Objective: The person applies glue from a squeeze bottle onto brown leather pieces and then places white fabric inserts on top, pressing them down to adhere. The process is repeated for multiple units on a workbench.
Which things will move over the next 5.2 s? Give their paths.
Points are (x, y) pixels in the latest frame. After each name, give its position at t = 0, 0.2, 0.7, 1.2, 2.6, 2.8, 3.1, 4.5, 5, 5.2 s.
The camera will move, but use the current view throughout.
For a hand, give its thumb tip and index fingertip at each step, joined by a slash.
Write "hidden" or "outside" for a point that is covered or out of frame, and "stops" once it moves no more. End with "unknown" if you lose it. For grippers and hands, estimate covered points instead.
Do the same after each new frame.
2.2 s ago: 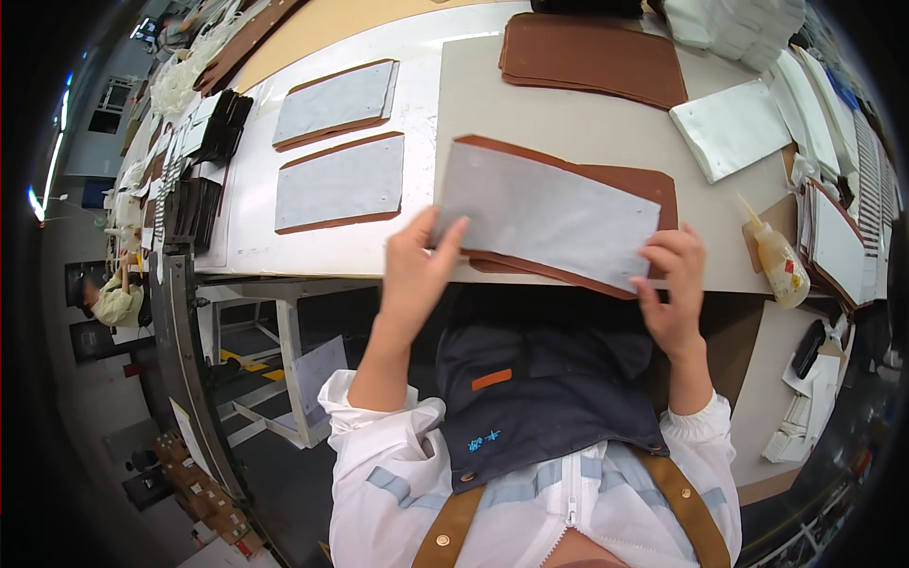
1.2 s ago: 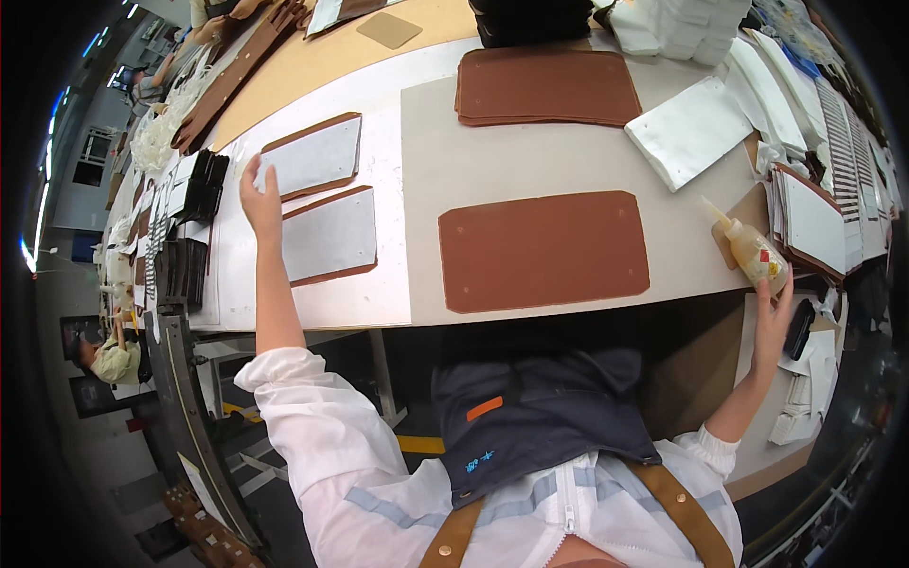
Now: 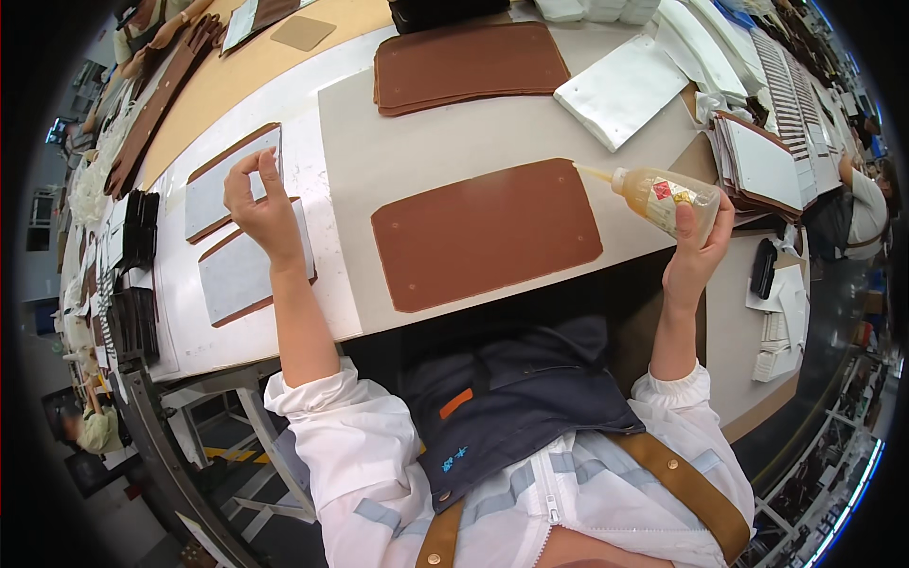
glue squeeze bottle: (665, 200) (664, 200) (662, 204) (617, 210) (435, 178) (434, 179) (440, 209) (666, 136) (680, 181) (701, 209)
left hand: (267, 153)/(274, 157) (268, 153)/(272, 155) (268, 153)/(272, 155) (268, 152)/(273, 153) (274, 144)/(271, 149) (273, 144)/(271, 151) (272, 145)/(269, 151) (254, 158)/(260, 156) stops
right hand: (682, 203)/(703, 187) (681, 202)/(702, 188) (675, 207)/(699, 192) (621, 218)/(662, 188) (443, 176)/(467, 117) (441, 179)/(461, 120) (448, 212)/(461, 145) (692, 125)/(683, 100) (709, 173)/(697, 141) (738, 199)/(716, 171)

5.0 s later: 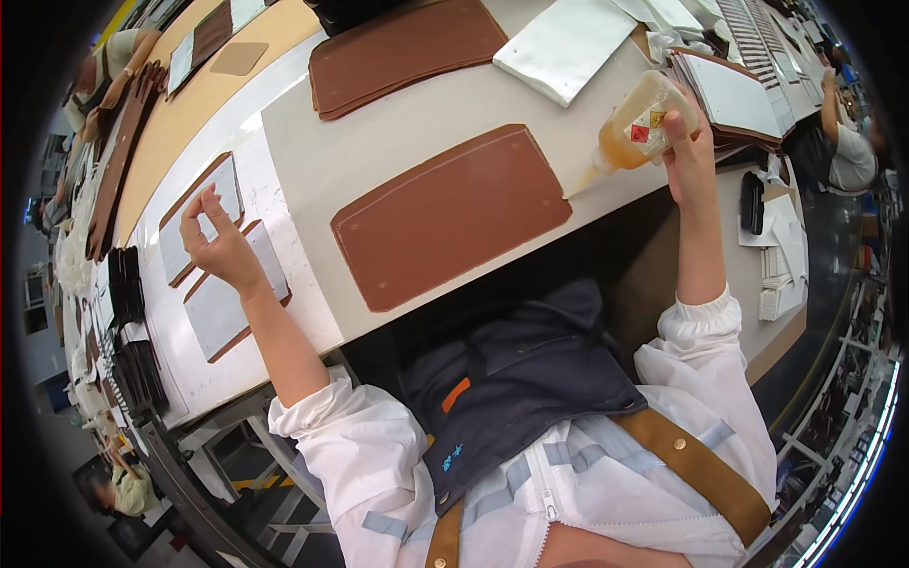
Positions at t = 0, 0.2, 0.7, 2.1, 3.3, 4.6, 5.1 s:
glue squeeze bottle: (643, 125) (671, 151) (672, 251) (471, 328) (672, 146) stops
white fabric insert: (564, 47) (564, 47) (564, 47) hidden (567, 34) (459, 43) (284, 115)
left hand: (208, 193)/(212, 190) (207, 194)/(209, 190) (203, 194)/(207, 189) (208, 185)/(216, 184) (416, 108)/(425, 101) (447, 28)/(435, 30) (235, 50)/(219, 98)
right hand: (672, 110)/(656, 81) (709, 134)/(681, 109) (682, 268)/(719, 233) (461, 372)/(498, 301) (540, 81)/(549, 87) (537, 109)/outside (393, 208)/(392, 120)

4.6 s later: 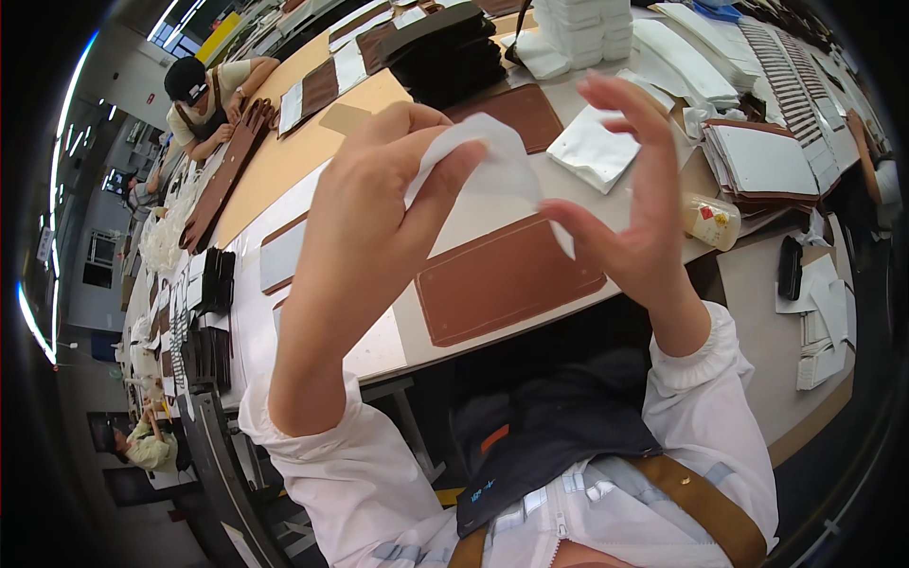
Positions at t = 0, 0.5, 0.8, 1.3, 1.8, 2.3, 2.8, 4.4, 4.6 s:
white fabric insert: (486, 159) (385, 193) (420, 226) (508, 279) stops
left hand: (475, 153)/(475, 147) (363, 163)/(348, 178) (303, 209)/(322, 218) (428, 302)/(413, 272) (434, 309)/(427, 287) (439, 309)/(429, 286) (440, 310)/(430, 290) (433, 316)/(422, 289) (434, 318)/(423, 290)
right hand: (537, 199)/(572, 102) (455, 263)/(458, 200) (554, 197)/(544, 188) (588, 220)/(580, 217) (579, 214)/(577, 215) (580, 214)/(579, 214) (581, 221)/(582, 208) (589, 249)/(582, 227) (594, 260)/(586, 243)

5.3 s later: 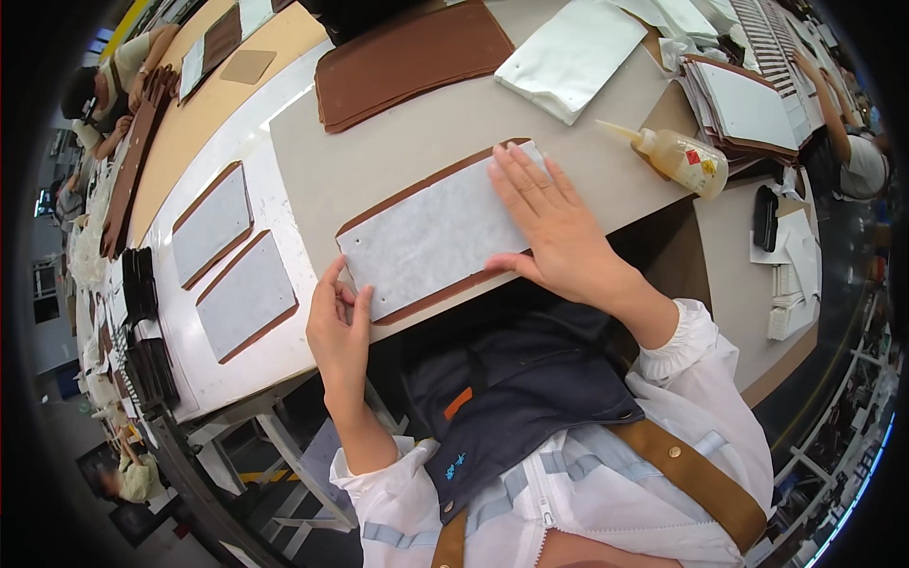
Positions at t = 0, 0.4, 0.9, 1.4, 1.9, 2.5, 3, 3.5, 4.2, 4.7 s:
brown leather piece: (454, 230) (454, 230) (454, 230) (454, 230) (454, 230) (454, 230) (454, 230) (447, 217) (233, 222) (206, 229)
white fabric insert: (454, 230) (454, 230) (454, 230) (454, 230) (454, 230) (454, 230) (454, 230) (448, 219) (233, 222) (206, 229)
left hand: (369, 290)/(344, 261) (352, 293)/(341, 265) (359, 341)/(369, 305) (365, 336)/(385, 305) (423, 282)/(378, 228) (399, 287)/(350, 240) (338, 301)/(330, 264) (321, 317)/(312, 289) (160, 253)/(164, 245) (164, 225)/(160, 222)
right hand: (489, 265)/(498, 166) (510, 240)/(542, 141) (437, 352)/(391, 280) (444, 350)/(391, 286) (468, 337)/(427, 262) (462, 260)/(447, 177) (496, 277)/(491, 256) (489, 253)/(497, 249) (693, 166)/(698, 148) (703, 183)/(716, 163)

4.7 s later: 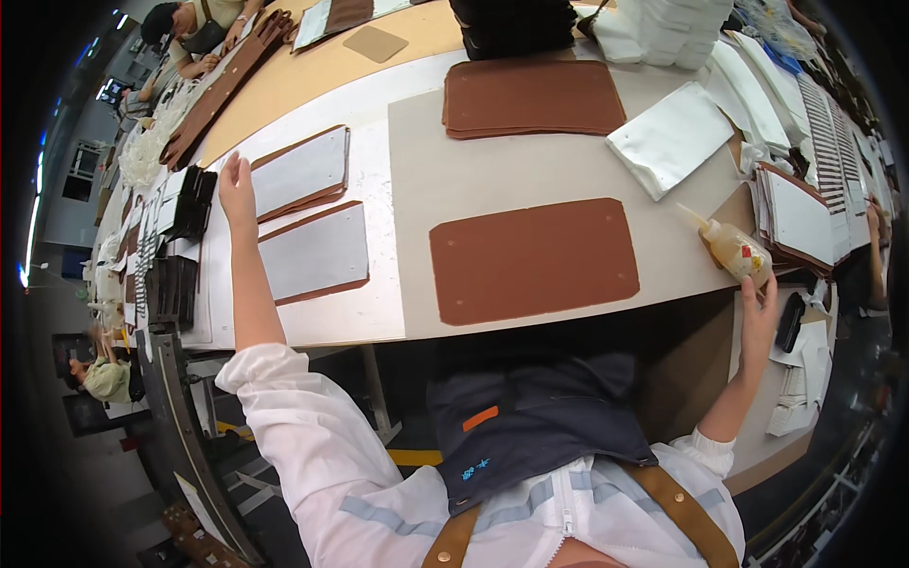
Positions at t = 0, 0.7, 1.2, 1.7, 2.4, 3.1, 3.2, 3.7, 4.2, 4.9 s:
glue squeeze bottle: (736, 251) (728, 246) (704, 248) (701, 249) (648, 254) (541, 258) (524, 258) (509, 198) (509, 228) (728, 174)
left hand: (243, 158)/(238, 153) (359, 155)/(355, 166) (347, 157)/(355, 159) (348, 158)/(350, 159) (347, 157)/(355, 159) (352, 154)/(355, 154) (353, 152)/(357, 153) (355, 150)/(358, 151) (353, 149)/(356, 150) (344, 153)/(338, 154)
right hand: (747, 277)/(760, 262) (750, 258)/(759, 233) (719, 253)/(739, 239) (716, 253)/(734, 240) (647, 263)/(686, 235) (529, 274)/(571, 224) (508, 275)/(548, 223) (511, 204)/(526, 146) (510, 238)/(518, 175) (771, 178)/(742, 147)

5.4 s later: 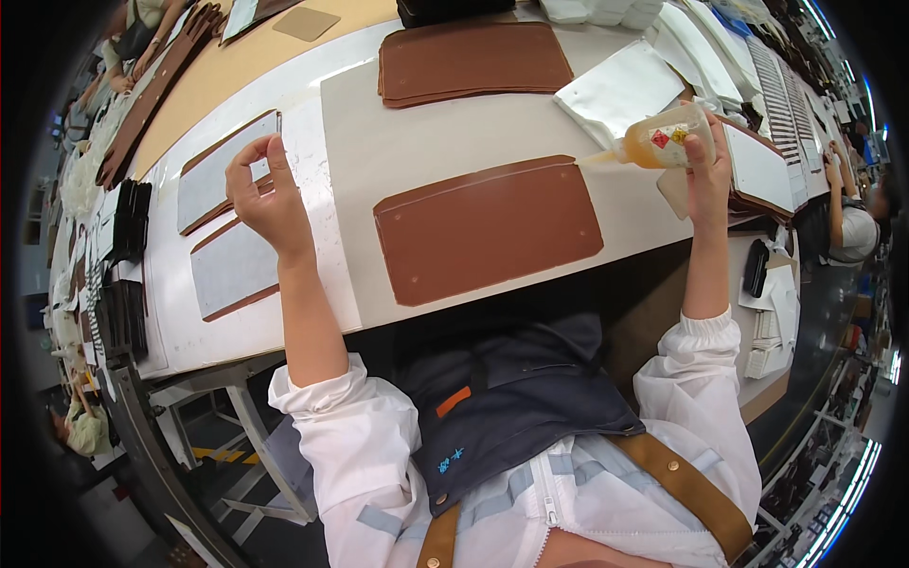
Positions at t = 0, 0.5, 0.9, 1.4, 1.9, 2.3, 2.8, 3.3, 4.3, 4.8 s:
glue squeeze bottle: (665, 139) (673, 168) (694, 212) (686, 283) (661, 301) (618, 312) (536, 324) (664, 214) (707, 209) (707, 209)
white fabric insert: (619, 91) (619, 91) (619, 91) (619, 91) (619, 91) (619, 91) (619, 91) (619, 91) (630, 88) (803, 84)
left hand: (276, 139)/(275, 143) (273, 141)/(268, 145) (267, 140)/(266, 144) (265, 140)/(261, 142) (266, 139)/(263, 142) (267, 137)/(264, 142) (275, 134)/(273, 138) (272, 137)/(270, 142) (550, 137)/(554, 118) (605, 131)/(602, 102)
right hand: (687, 134)/(686, 106) (699, 158)/(693, 123) (733, 208)/(712, 171) (710, 294)/(718, 271) (673, 318)/(700, 285) (619, 338)/(664, 294) (526, 362)/(573, 302) (705, 245)/(685, 199) (596, 118)/(603, 121) (833, 108)/(826, 93)

